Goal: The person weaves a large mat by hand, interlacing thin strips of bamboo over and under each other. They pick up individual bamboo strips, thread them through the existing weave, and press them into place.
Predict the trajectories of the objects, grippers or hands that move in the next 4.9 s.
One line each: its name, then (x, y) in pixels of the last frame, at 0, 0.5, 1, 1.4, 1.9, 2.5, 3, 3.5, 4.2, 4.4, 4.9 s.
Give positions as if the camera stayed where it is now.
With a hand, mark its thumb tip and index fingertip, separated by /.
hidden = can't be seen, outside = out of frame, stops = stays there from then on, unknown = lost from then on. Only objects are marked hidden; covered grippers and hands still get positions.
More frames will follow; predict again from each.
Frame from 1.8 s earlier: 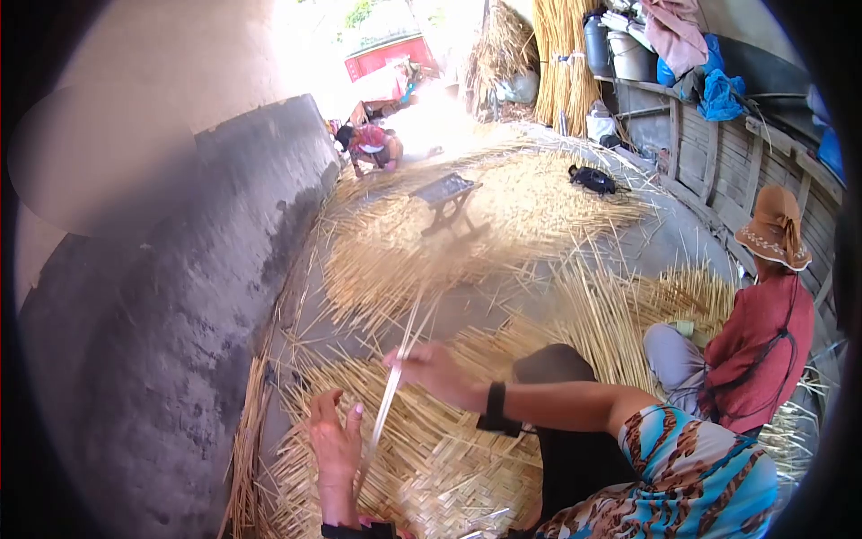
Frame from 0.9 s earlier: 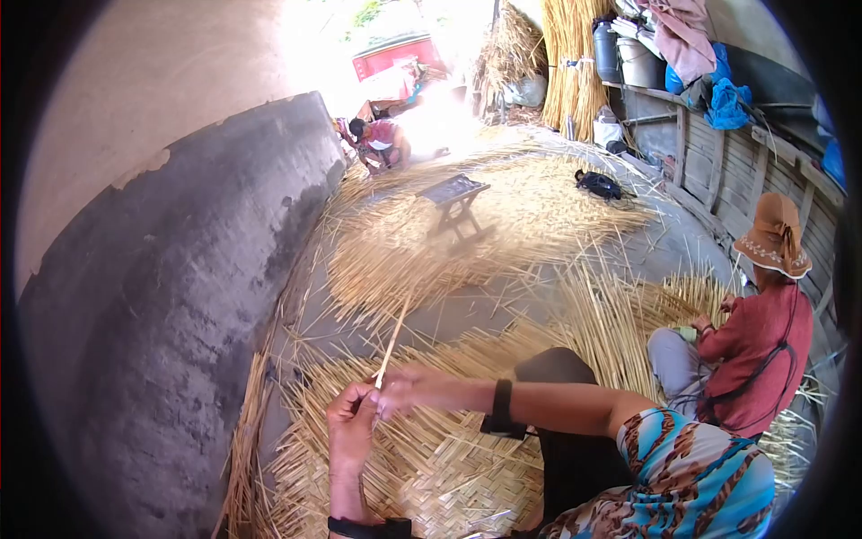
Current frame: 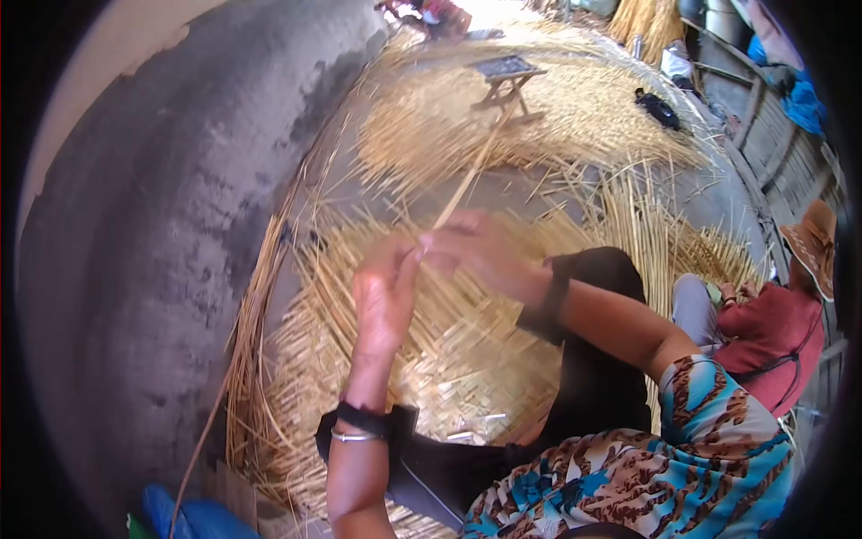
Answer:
long thin bamboo strip: (442, 222) (439, 219) (451, 219) (433, 212) (438, 222) (417, 270) (420, 288) (441, 292) (475, 295) (472, 300) (396, 310)
left hand: (415, 250)/(411, 255) (411, 253)/(410, 262) (415, 260)/(412, 267) (402, 257)/(399, 265) (408, 257)/(404, 270) (396, 284)/(393, 292) (405, 287)/(404, 284) (419, 310)/(419, 310) (446, 310)/(446, 307) (445, 313)/(445, 311) (391, 314)/(391, 318)
right hand: (428, 238)/(428, 249) (459, 179)/(459, 188) (483, 165)/(476, 158) (532, 126)/(535, 92) unknown

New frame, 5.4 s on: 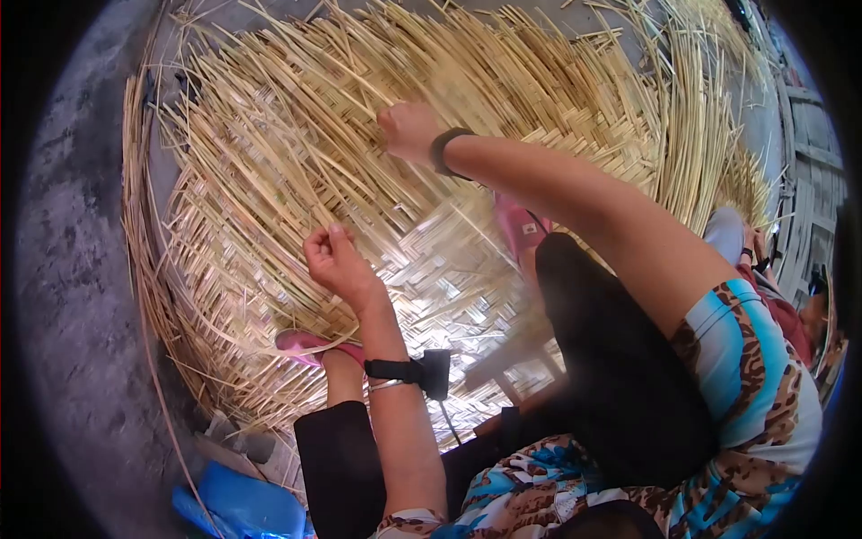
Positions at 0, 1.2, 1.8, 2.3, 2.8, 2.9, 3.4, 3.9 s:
long thin bamboo strip: (337, 236) (460, 168) (429, 214) (451, 201) (463, 177) (466, 177) (479, 175) (482, 171)
left hand: (332, 226)/(332, 230) (420, 198)/(414, 202) (410, 228)/(403, 232) (406, 223)/(406, 231) (490, 177)/(480, 152) (495, 173)/(488, 148) (497, 160)/(495, 155) (508, 153)/(503, 150)
right hand: (388, 137)/(390, 128) (459, 168)/(461, 163) (462, 184)/(460, 177) (538, 121)/(539, 130) (558, 110)/(548, 104) (559, 111)/(547, 106) (552, 129)/(546, 131) (546, 125)/(545, 141)

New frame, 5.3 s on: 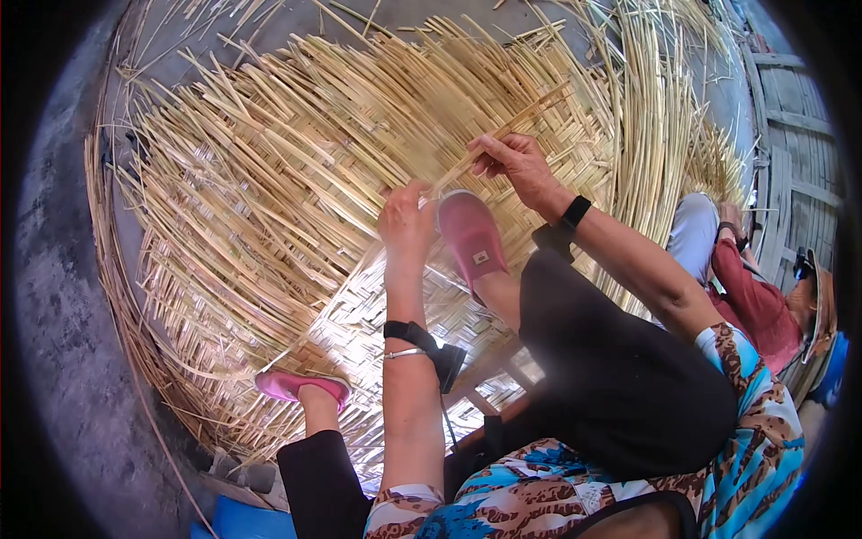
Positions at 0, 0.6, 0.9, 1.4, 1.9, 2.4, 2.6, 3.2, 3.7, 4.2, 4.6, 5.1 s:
long thin bamboo strip: (404, 222) (404, 222) (400, 224) (396, 230) (401, 220) (397, 219) (400, 219) (391, 230) (390, 232) (390, 232) (393, 234) (399, 225)
left hand: (431, 201)/(423, 188) (432, 198)/(426, 194) (418, 189)/(415, 193) (392, 190)/(393, 197) (407, 187)/(408, 191) (411, 190)/(410, 188) (399, 195)/(393, 181) (426, 225)/(412, 203) (414, 220)/(407, 206) (413, 207)/(405, 206) (427, 217)/(393, 203) (423, 211)/(380, 201)
right hand: (484, 140)/(471, 151) (480, 138)/(466, 148) (428, 152)/(419, 148) (390, 163)/(391, 147) (428, 199)/(426, 196) (434, 147)/(433, 148) (445, 156)/(434, 147) (452, 164)/(453, 162) (395, 165)/(400, 161) (430, 184)/(430, 181) (390, 178)/(388, 171) (491, 145)/(489, 155)

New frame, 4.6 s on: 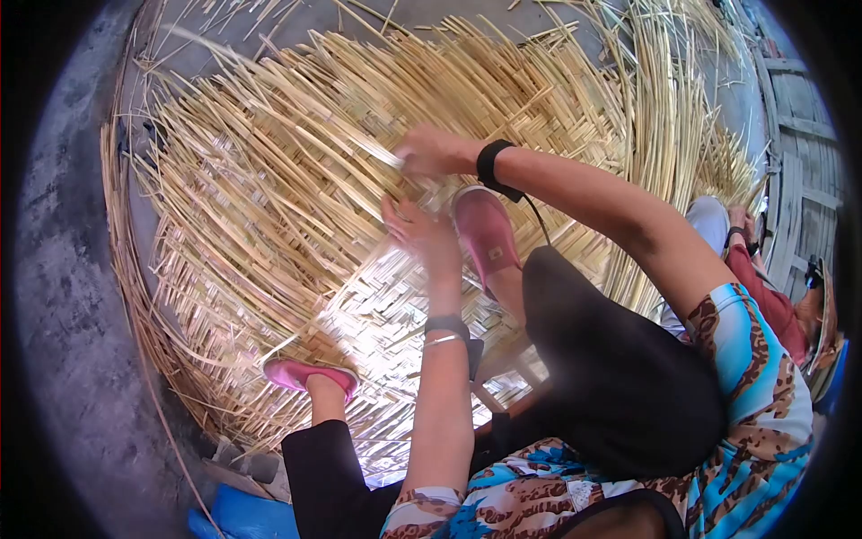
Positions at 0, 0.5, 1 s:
left hand: (441, 210)/(408, 196) (438, 205)/(395, 193) (396, 216)/(368, 201)
right hand: (405, 170)/(404, 164) (505, 141)/(503, 152) (522, 111)/(518, 110)

